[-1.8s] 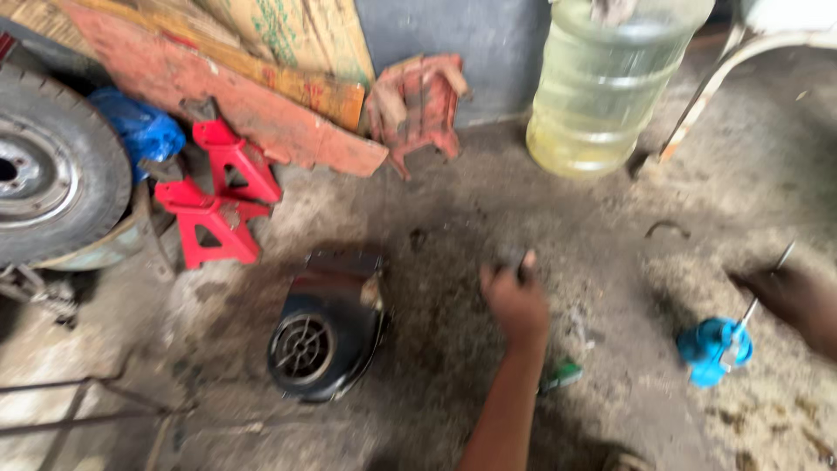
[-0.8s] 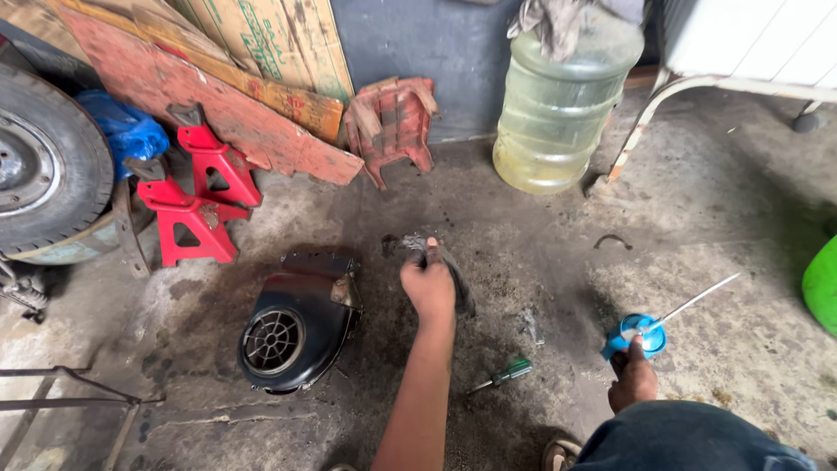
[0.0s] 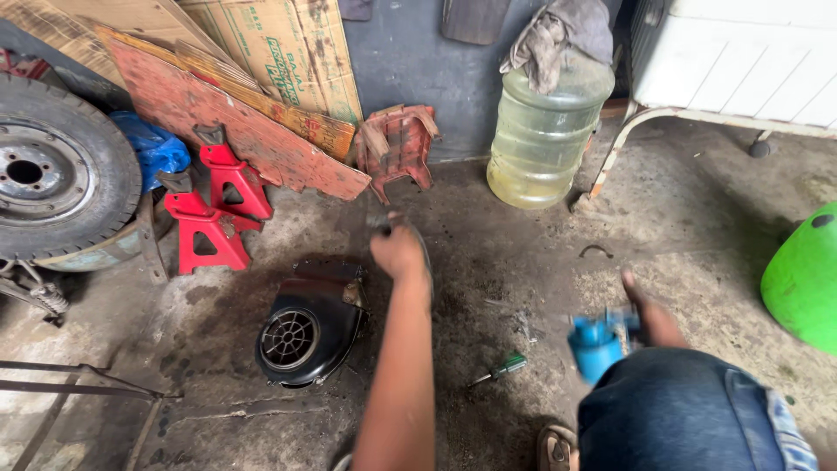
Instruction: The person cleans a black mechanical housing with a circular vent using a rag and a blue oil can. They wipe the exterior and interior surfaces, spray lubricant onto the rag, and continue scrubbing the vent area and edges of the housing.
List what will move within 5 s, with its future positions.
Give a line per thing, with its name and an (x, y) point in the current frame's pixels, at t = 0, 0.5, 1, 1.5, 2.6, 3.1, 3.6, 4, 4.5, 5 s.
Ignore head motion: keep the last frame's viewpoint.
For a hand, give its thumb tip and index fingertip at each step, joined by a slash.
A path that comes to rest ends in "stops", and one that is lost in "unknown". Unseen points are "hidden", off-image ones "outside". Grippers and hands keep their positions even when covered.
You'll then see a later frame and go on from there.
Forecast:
blue oil can with long spout: (596, 348) (527, 209) (487, 214) (487, 216) (481, 228) (480, 229) (479, 231) (476, 230) (504, 215) (577, 277)
grey rag: (416, 246) (365, 240) (405, 270) (395, 248) (393, 245) (394, 246) (394, 247) (394, 249) (388, 252) (385, 250)
left hand: (394, 213)/(402, 218) (326, 196)/(345, 204) (377, 232)/(385, 231) (373, 220)/(384, 219) (370, 221)/(381, 216) (370, 221)/(381, 217) (370, 224)/(381, 219) (370, 225)/(379, 221) (367, 237)/(378, 228) (373, 244)/(381, 235)
right hand: (624, 260)/(622, 291) (517, 123)/(523, 143) (480, 151)/(498, 173) (494, 156)/(500, 171) (493, 165)/(499, 176) (492, 167)/(499, 177) (491, 168)/(498, 178) (488, 166)/(494, 178) (552, 184)/(551, 200) (545, 257)/(546, 263)

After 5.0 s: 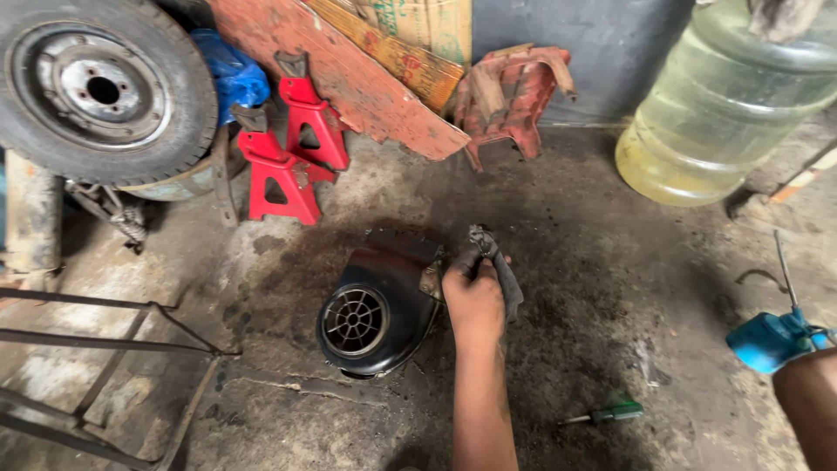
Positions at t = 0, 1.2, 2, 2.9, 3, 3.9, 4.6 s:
blue oil can with long spout: (768, 341) (746, 352) stops
grey rag: (502, 272) (597, 315) (613, 305) (587, 319) (585, 317) (597, 317) (607, 340)
left hand: (485, 262)/(498, 250) (585, 314)/(595, 294) (604, 315)/(596, 307) (588, 295)/(580, 294) (587, 288)/(582, 289) (595, 278)/(592, 279) (322, 261)/(325, 283)
right hand: (713, 298)/(711, 305) (624, 282)/(607, 301) (666, 287)/(654, 280) (630, 283)/(626, 270) (616, 287)/(614, 272) (620, 279)/(609, 274) (625, 300)/(617, 292)

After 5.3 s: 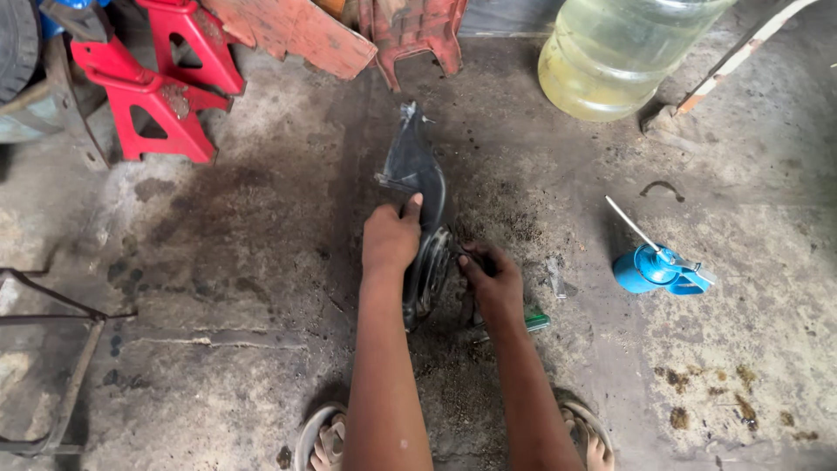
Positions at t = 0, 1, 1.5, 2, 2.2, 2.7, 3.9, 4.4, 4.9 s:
grey rag: (469, 281) (457, 281) (459, 282) (461, 280) (468, 286) (466, 291) (459, 280) (466, 285) (464, 298)
black housing with circular vent: (418, 209) (451, 207) (452, 208) (456, 205) (458, 201) (463, 209) (477, 205) (480, 212) (479, 216)
left hand: (418, 197)/(407, 214) (449, 205)/(429, 221) (452, 205)/(430, 220) (453, 202)/(434, 220) (456, 201)/(433, 216) (458, 205)/(437, 219) (473, 197)/(450, 212) (479, 202)/(456, 219) (478, 203)/(452, 218)
right hand: (463, 262)/(467, 251) (466, 252)/(461, 242) (471, 255)/(469, 246) (475, 257)/(475, 245) (473, 254)/(473, 247) (474, 263)/(476, 255) (463, 272)/(455, 264) (482, 269)/(472, 255) (480, 265)/(473, 249)

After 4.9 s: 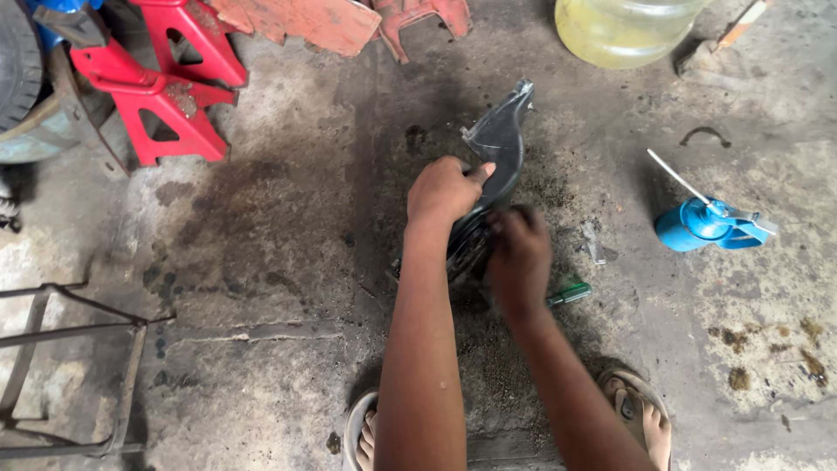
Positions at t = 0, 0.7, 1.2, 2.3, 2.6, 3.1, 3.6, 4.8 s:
black housing with circular vent: (492, 181) (487, 175) (481, 169) (476, 167) (477, 162) (476, 166) (473, 171) (455, 179)
left hand: (492, 166)/(467, 185) (488, 161)/(463, 186) (481, 159)/(459, 180) (476, 161)/(458, 190) (475, 155)/(452, 174) (473, 162)/(456, 186) (473, 165)/(456, 189) (440, 170)/(427, 191)
right hand: (499, 233)/(490, 216) (497, 217)/(498, 210) (489, 212)/(495, 210) (492, 209)/(499, 206) (486, 215)/(494, 204) (488, 212)/(489, 206) (496, 212)/(500, 210) (475, 234)/(477, 236)

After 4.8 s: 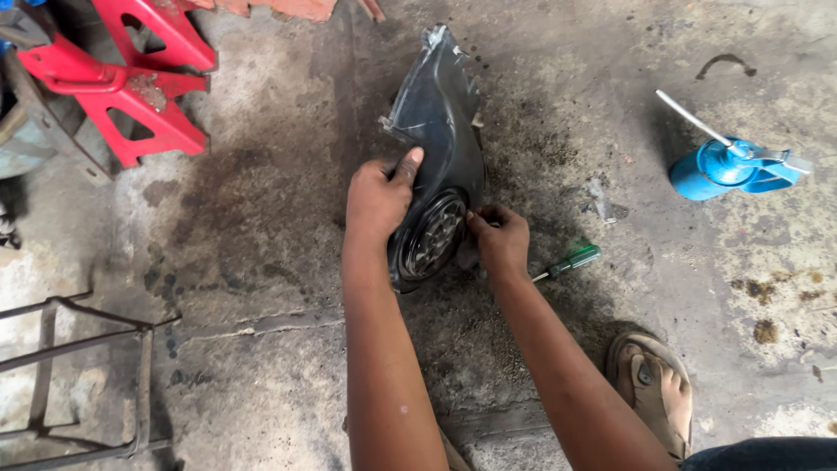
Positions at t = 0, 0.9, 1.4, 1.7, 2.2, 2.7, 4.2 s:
grey rag: (471, 250) (483, 244) (476, 251) (476, 253) (479, 242) (430, 165) (454, 173)
black housing with circular vent: (438, 160) (462, 152) (445, 153) (445, 160) (416, 148) (412, 134) (403, 136)
left hand: (419, 152)/(410, 175) (461, 142)/(445, 162) (424, 134)/(413, 156) (428, 142)/(416, 170) (386, 117)/(389, 141) (384, 114)/(383, 144) (364, 111)/(372, 131)
right hand: (470, 214)/(473, 216) (474, 238)/(482, 234) (465, 246)/(474, 230) (464, 248)/(471, 235) (457, 189)/(450, 167) (434, 172)/(426, 150) (440, 164)/(438, 150)

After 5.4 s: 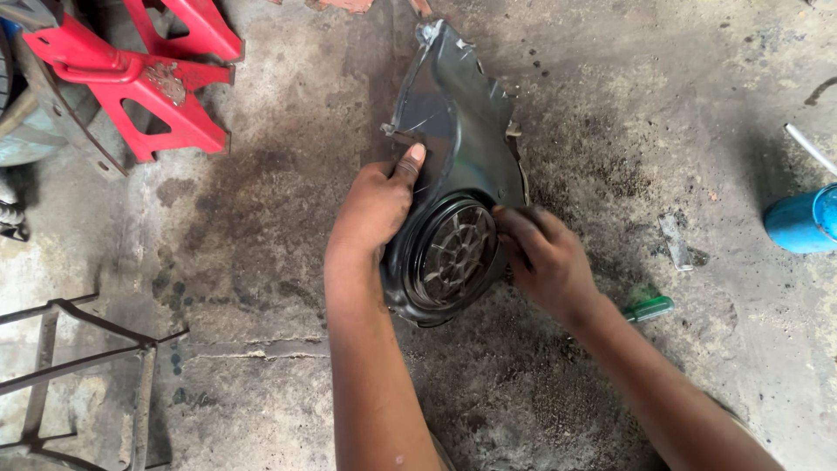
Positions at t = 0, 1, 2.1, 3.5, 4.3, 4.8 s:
grey rag: (510, 245) (488, 271) (493, 300) (523, 321) (529, 282) (535, 274)
black housing with circular vent: (449, 178) (408, 256) (322, 249) (345, 250) (292, 224) (362, 250)
left hand: (420, 143)/(422, 161) (338, 256)/(362, 266) (292, 360)/(357, 330) (291, 379)/(351, 342) (219, 374)/(313, 297) (262, 318)/(365, 316)
right hand: (504, 237)/(504, 211) (483, 265)/(478, 255) (491, 281)/(472, 273) (550, 327)/(490, 320) (563, 291)/(520, 267) (564, 276)/(528, 260)

